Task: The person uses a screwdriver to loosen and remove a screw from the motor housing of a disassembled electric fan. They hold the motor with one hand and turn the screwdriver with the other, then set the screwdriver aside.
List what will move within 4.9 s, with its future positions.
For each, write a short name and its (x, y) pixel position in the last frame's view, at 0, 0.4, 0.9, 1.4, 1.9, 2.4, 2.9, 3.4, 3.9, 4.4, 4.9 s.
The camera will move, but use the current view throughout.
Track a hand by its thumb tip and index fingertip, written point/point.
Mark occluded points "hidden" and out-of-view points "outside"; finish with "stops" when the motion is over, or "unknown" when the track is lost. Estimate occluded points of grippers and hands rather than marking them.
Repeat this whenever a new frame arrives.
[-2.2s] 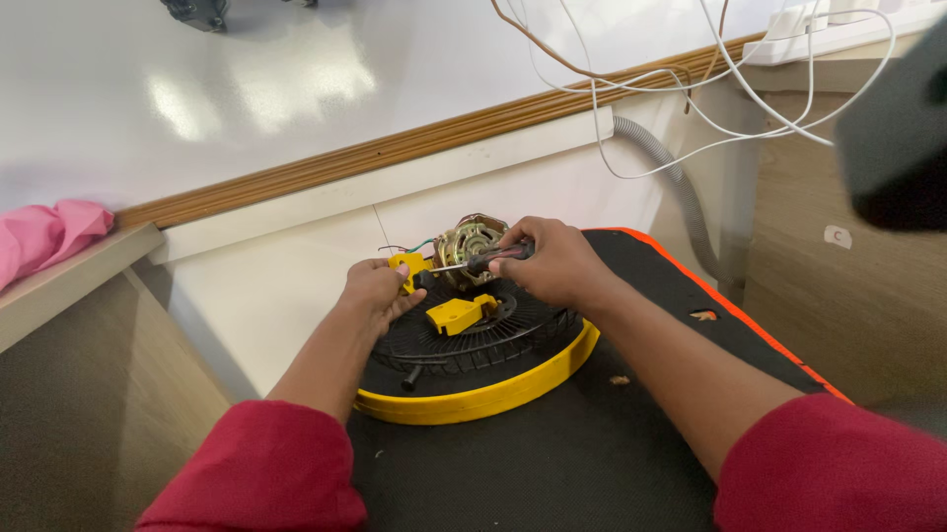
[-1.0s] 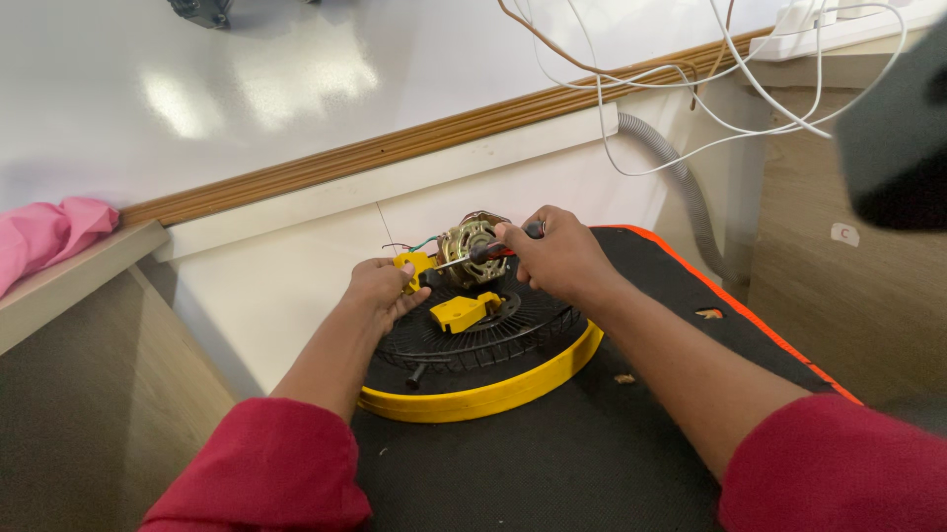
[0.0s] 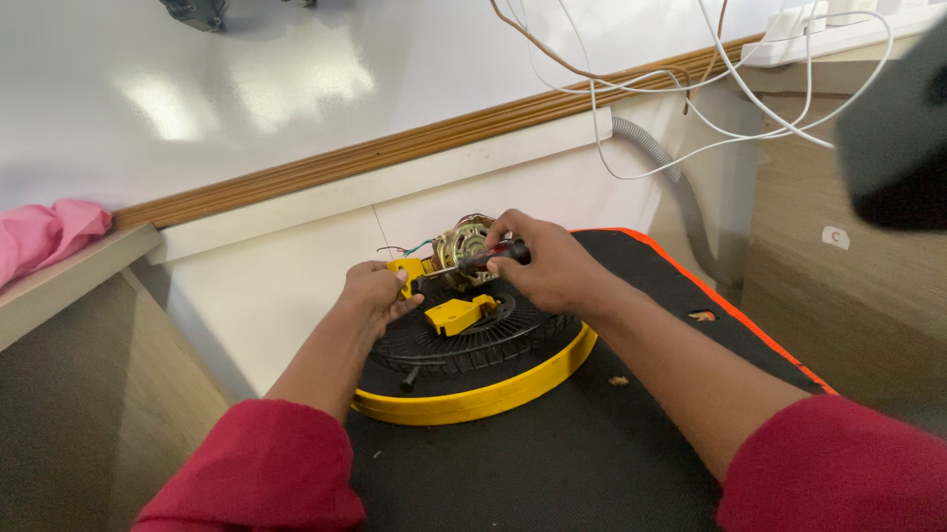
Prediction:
right hand: (492, 268)/(498, 249) (485, 267)/(506, 255) (485, 262)/(506, 258) (492, 265)/(496, 256) (494, 244)/(516, 261) (507, 224)/(522, 239) (492, 230)/(514, 254) (490, 252)/(501, 247) (493, 270)/(501, 254) (496, 248)/(511, 247) (496, 252)/(511, 250)

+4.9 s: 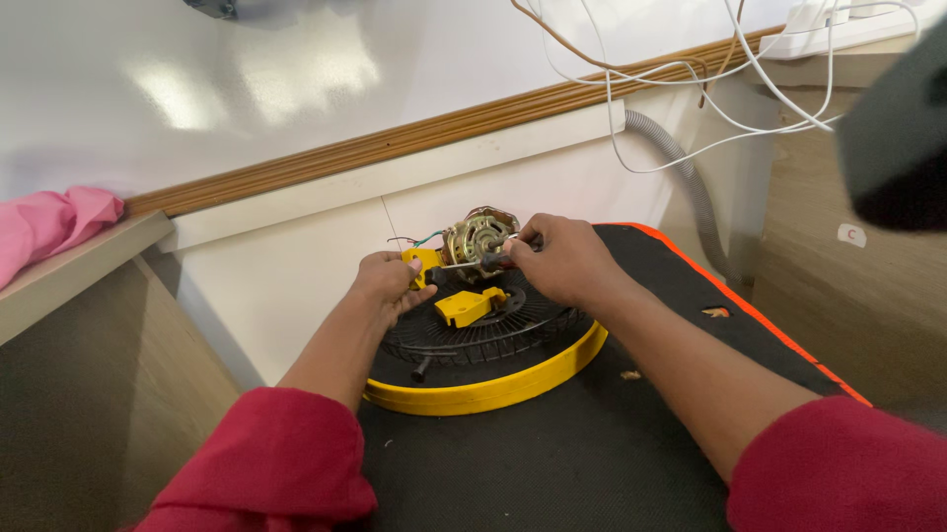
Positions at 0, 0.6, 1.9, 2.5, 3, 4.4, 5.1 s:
black and red screwdriver: (491, 260) (499, 243) (494, 253) (487, 259) (504, 237) (498, 248) (493, 258)
right hand: (508, 245)/(524, 243) (512, 219)/(531, 224) (512, 261)/(514, 248) (504, 272)/(524, 266) (524, 201)/(542, 229) (512, 232)/(521, 227) (512, 241)/(533, 248)

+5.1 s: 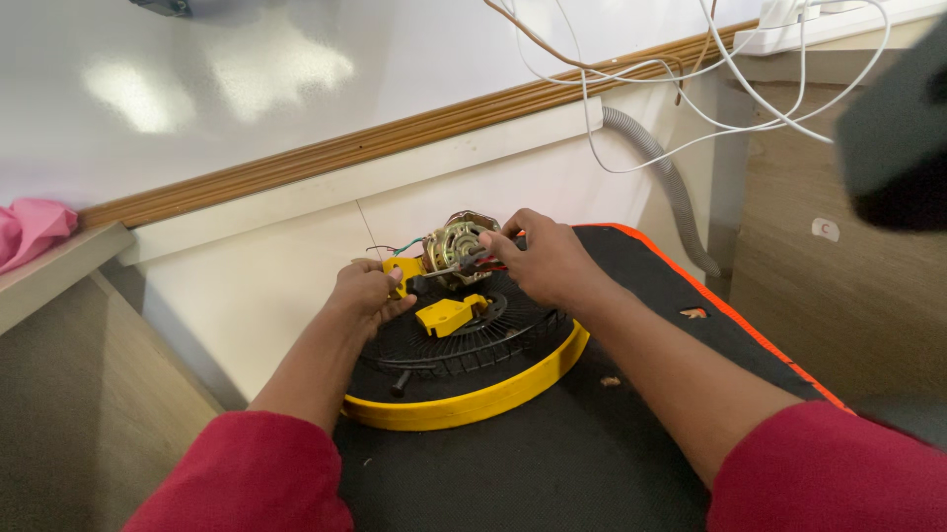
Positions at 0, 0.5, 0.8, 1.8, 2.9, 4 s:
black and red screwdriver: (471, 262) (487, 245) (481, 253) (475, 260) (477, 263) (479, 256)
right hand: (489, 244)/(510, 250) (497, 208)/(515, 221) (496, 224)/(514, 235) (489, 235)/(497, 242) (486, 238)/(511, 240) (498, 245)/(510, 244)

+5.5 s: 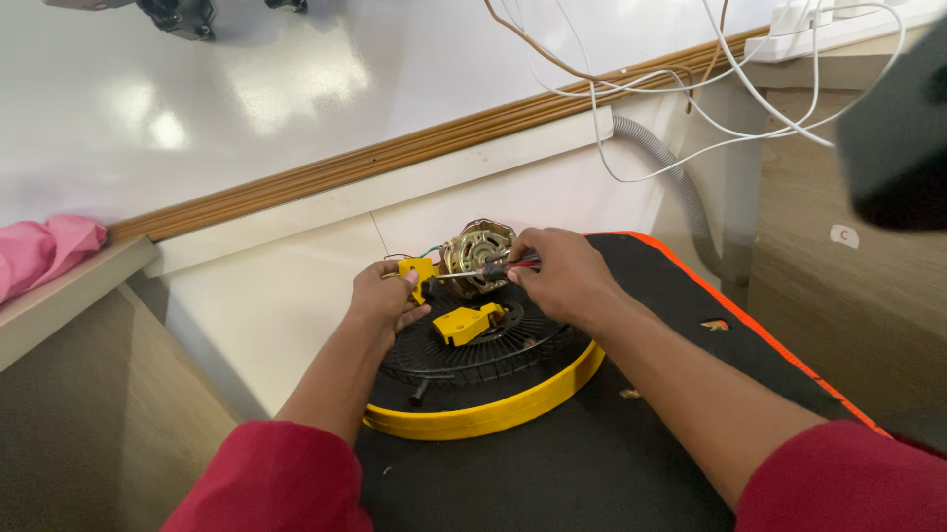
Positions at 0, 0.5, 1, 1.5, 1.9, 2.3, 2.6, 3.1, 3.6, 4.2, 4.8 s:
black and red screwdriver: (494, 270) (487, 273) (514, 248) (497, 260) (497, 271) (498, 273) (499, 270) (495, 267) (498, 265) (498, 268) (496, 274)
right hand: (507, 273)/(515, 257) (496, 275)/(526, 279) (533, 212)/(552, 213) (518, 258)/(523, 240) (513, 261)/(533, 265) (514, 272)/(526, 248) (515, 265)/(529, 236) (510, 272)/(504, 251) (521, 268)/(522, 241) (519, 266)/(535, 244) (521, 253)/(540, 252)

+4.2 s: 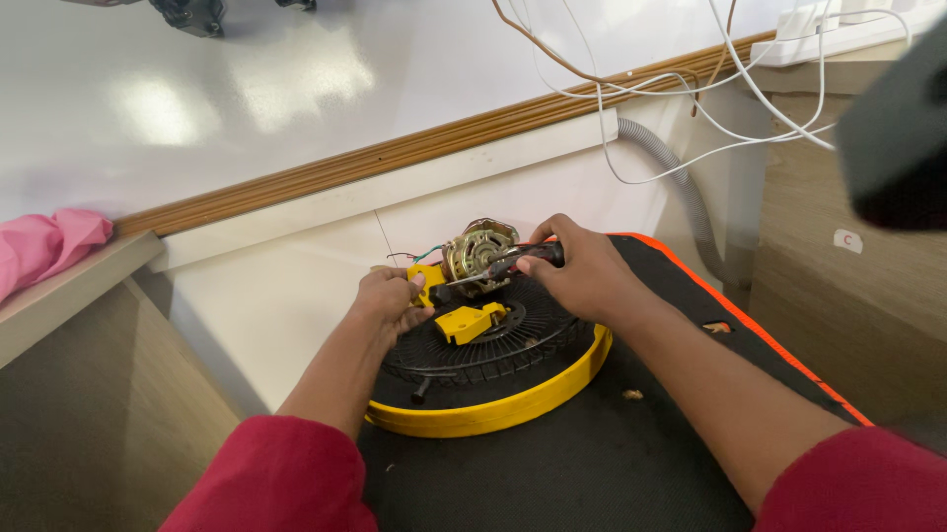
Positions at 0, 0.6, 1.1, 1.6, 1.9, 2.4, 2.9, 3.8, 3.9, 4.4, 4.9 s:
right hand: (523, 266)/(539, 245) (525, 253)/(544, 253) (526, 253)/(548, 257) (519, 247)/(551, 224) (518, 236)/(539, 247) (529, 239)/(543, 241) (526, 225)/(548, 233) (521, 242)/(543, 245) (520, 242)/(541, 251) (507, 269)/(516, 242) (512, 262)/(526, 250)

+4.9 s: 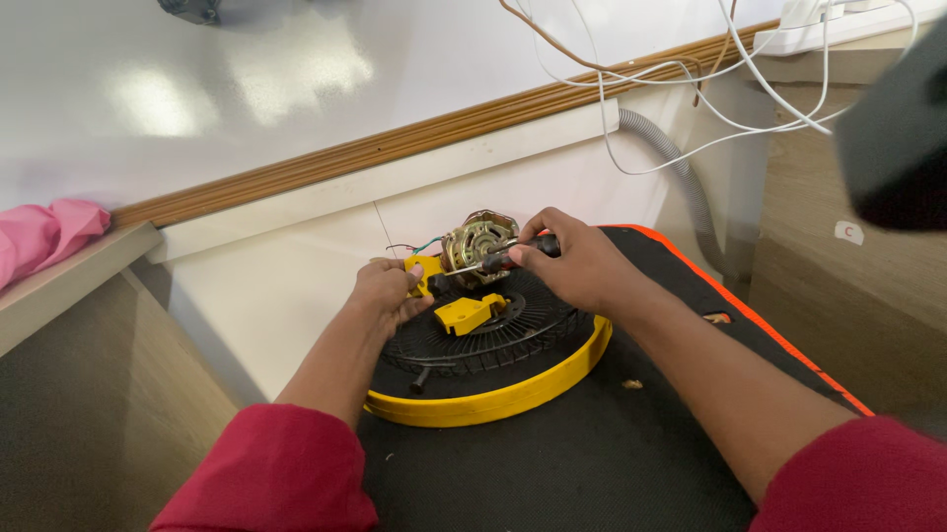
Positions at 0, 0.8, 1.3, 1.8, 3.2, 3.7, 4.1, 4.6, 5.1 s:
black and red screwdriver: (497, 260) (500, 255) (503, 253) (501, 255) (477, 244) (477, 254) (484, 257) (491, 254) (492, 249)
right hand: (511, 254)/(525, 242) (515, 232)/(541, 245) (517, 250)/(530, 235) (513, 255)/(522, 236) (478, 246)/(481, 221) (486, 257)/(494, 227) (494, 259)/(506, 240) (505, 253)/(510, 238) (508, 241)/(524, 232)

